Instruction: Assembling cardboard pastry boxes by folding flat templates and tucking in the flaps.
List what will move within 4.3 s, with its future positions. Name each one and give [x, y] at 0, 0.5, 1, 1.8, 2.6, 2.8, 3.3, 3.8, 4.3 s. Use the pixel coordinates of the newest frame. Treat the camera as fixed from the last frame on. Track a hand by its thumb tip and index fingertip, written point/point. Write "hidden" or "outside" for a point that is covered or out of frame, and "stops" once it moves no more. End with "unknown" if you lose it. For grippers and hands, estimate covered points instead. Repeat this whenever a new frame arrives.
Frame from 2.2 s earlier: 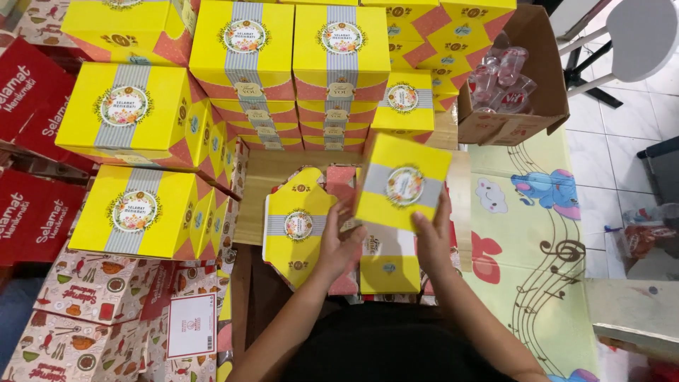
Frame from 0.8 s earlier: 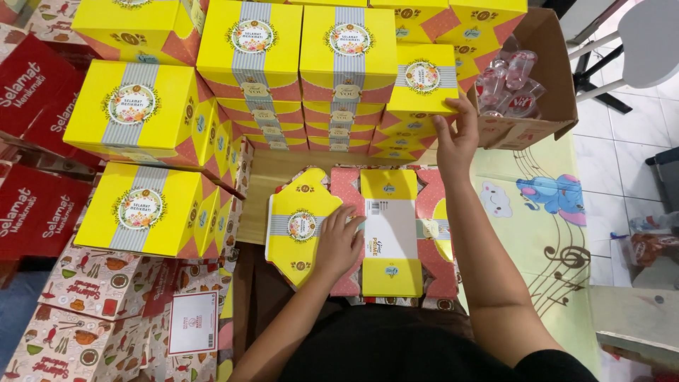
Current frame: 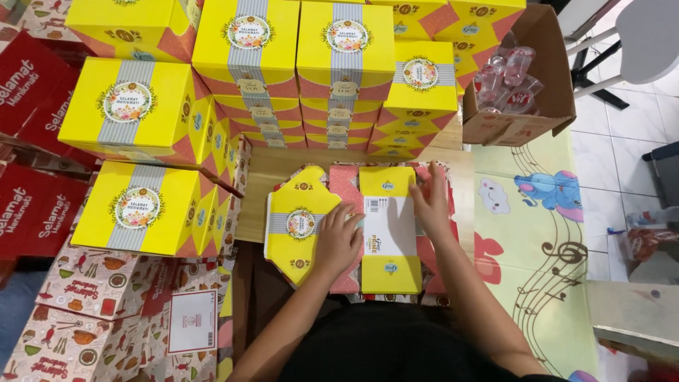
left hand: [360, 228]/[364, 217] [364, 228]/[365, 209] [350, 222]/[349, 208] [261, 232]/[257, 230] [365, 242]/[359, 214] [383, 224]/[379, 198] [387, 230]/[384, 202] [384, 229]/[386, 202] [386, 221]/[394, 200]
right hand: [405, 184]/[428, 161] [427, 224]/[452, 203] [443, 218]/[458, 195] [502, 205]/[506, 206] [428, 225]/[436, 203] [403, 227]/[402, 211] [391, 196]/[385, 173] [396, 253]/[386, 228] [417, 235]/[421, 208]

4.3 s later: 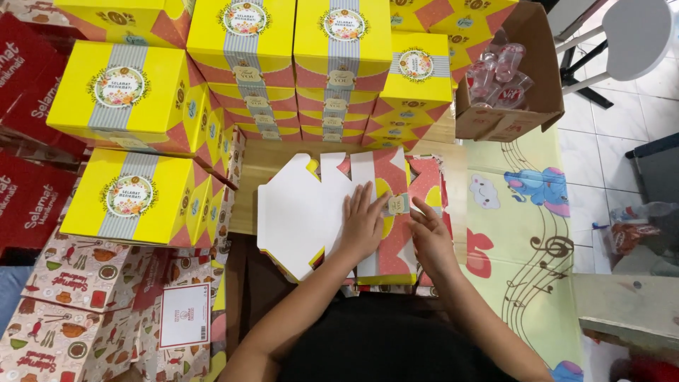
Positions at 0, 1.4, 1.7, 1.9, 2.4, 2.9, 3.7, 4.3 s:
foldable yellow and white box template: [364, 215] [328, 213] [329, 213] [337, 212] [350, 209] stops
left hand: [381, 213]/[389, 193] [312, 218]/[294, 197] [287, 216]/[270, 189] [283, 223]/[282, 194] [338, 211]/[318, 183] [343, 205]/[325, 177] [315, 222]/[298, 196] [315, 218]/[323, 190]
right hand: [411, 227]/[416, 200] [314, 204]/[315, 179] [329, 243]/[324, 218] [344, 231]/[338, 207] [336, 216]/[334, 192] [335, 216]/[335, 192] [323, 225]/[328, 192] [390, 218]/[377, 198]

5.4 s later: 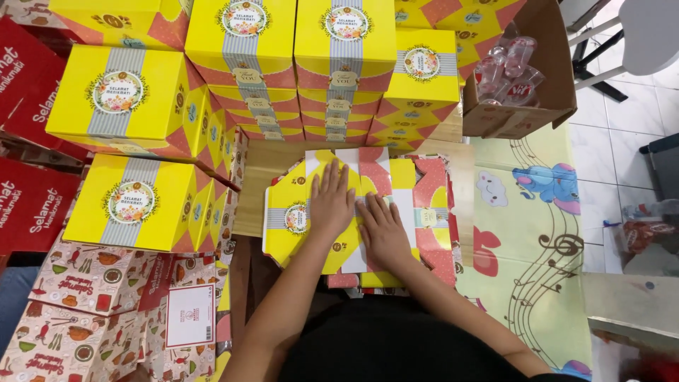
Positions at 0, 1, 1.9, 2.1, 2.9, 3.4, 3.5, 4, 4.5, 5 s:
left hand: [354, 188]/[348, 167] [356, 213]/[358, 180] [318, 279]/[305, 224] [313, 256]/[305, 232] [311, 175]/[312, 181] [316, 190]/[321, 170] [316, 191]/[321, 171] [318, 189]/[321, 170] [345, 160]/[332, 148] [345, 186]/[346, 174]
right hand: [360, 226]/[357, 204] [373, 221]/[366, 200] [372, 219]/[363, 203] [371, 219]/[363, 203] [371, 220]/[364, 203] [338, 276]/[330, 237] [341, 269]/[333, 240] [336, 228]/[359, 182] [337, 229]/[360, 180] [334, 229]/[366, 181]

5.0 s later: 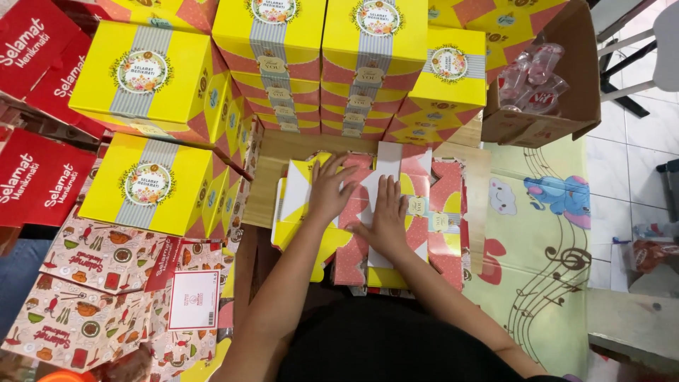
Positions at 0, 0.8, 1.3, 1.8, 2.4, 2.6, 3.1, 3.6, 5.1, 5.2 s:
foldable yellow and white box template: [371, 205] [379, 205] [362, 195] [352, 194] [354, 188] [356, 190] [354, 190] [355, 192] stops
left hand: [358, 183]/[360, 170] [304, 189]/[299, 168] [257, 175]/[260, 154] [366, 267]/[373, 231] [357, 228]/[364, 207] [361, 221]/[378, 195] [399, 221]/[383, 189] [394, 221]/[377, 184] [356, 185]/[363, 174] [358, 189]/[369, 177]
right hand: [344, 225]/[380, 179] [407, 228]/[400, 195] [427, 228]/[410, 216] [400, 236]/[393, 224] [396, 230]/[398, 216] [393, 228]/[411, 198] [409, 213]/[409, 176] [400, 191]/[400, 179] [380, 203]/[389, 182] [383, 202]/[389, 182]

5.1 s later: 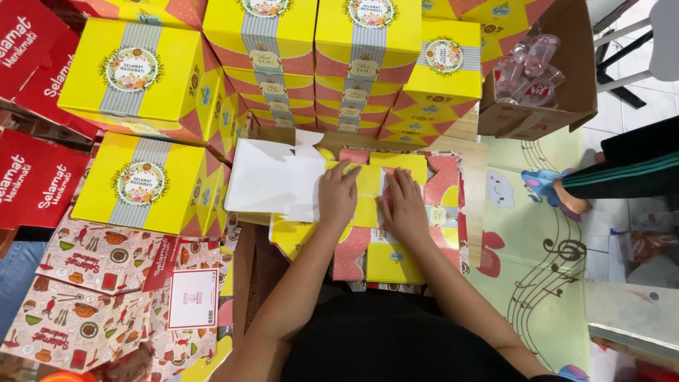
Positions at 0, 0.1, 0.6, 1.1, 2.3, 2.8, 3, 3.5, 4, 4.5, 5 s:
left hand: [353, 179]/[360, 168] [354, 183]/[366, 171] [375, 194]/[378, 173] [376, 195]/[378, 176] [350, 185]/[356, 167] [347, 216]/[356, 206] [353, 217]/[364, 212] [349, 227]/[348, 196] [335, 218]/[339, 215] [350, 213]/[361, 199] [350, 210]/[364, 192]
right hand: [377, 197]/[386, 176] [380, 196]/[385, 176] [387, 193]/[384, 172] [395, 189]/[412, 169] [397, 203]/[409, 172] [400, 218]/[398, 216] [389, 220]/[388, 220] [378, 214]/[372, 205] [375, 213]/[369, 212] [373, 214]/[368, 212] [357, 215]/[362, 216]

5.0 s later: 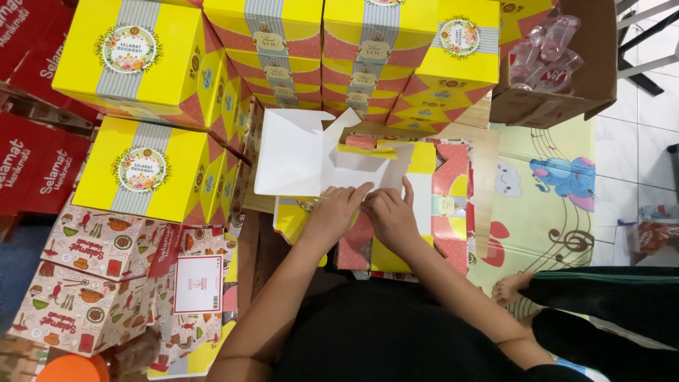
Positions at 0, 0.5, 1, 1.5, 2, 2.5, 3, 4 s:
foldable yellow and white box template: [355, 173] [356, 174] [356, 175] [363, 199] [331, 195] [352, 167] stops
left hand: [356, 201]/[370, 183] [341, 211]/[351, 195] [360, 208]/[373, 185] [343, 222]/[345, 218] [348, 245]/[353, 227] [331, 212]/[345, 199] [350, 210]/[347, 205] [335, 204]/[334, 203]
right hand: [363, 206]/[368, 207] [375, 204]/[373, 202] [370, 203]/[370, 202] [405, 205]/[405, 196] [401, 219]/[392, 211] [373, 216]/[370, 214] [373, 200]/[375, 202] [367, 201]/[368, 202]

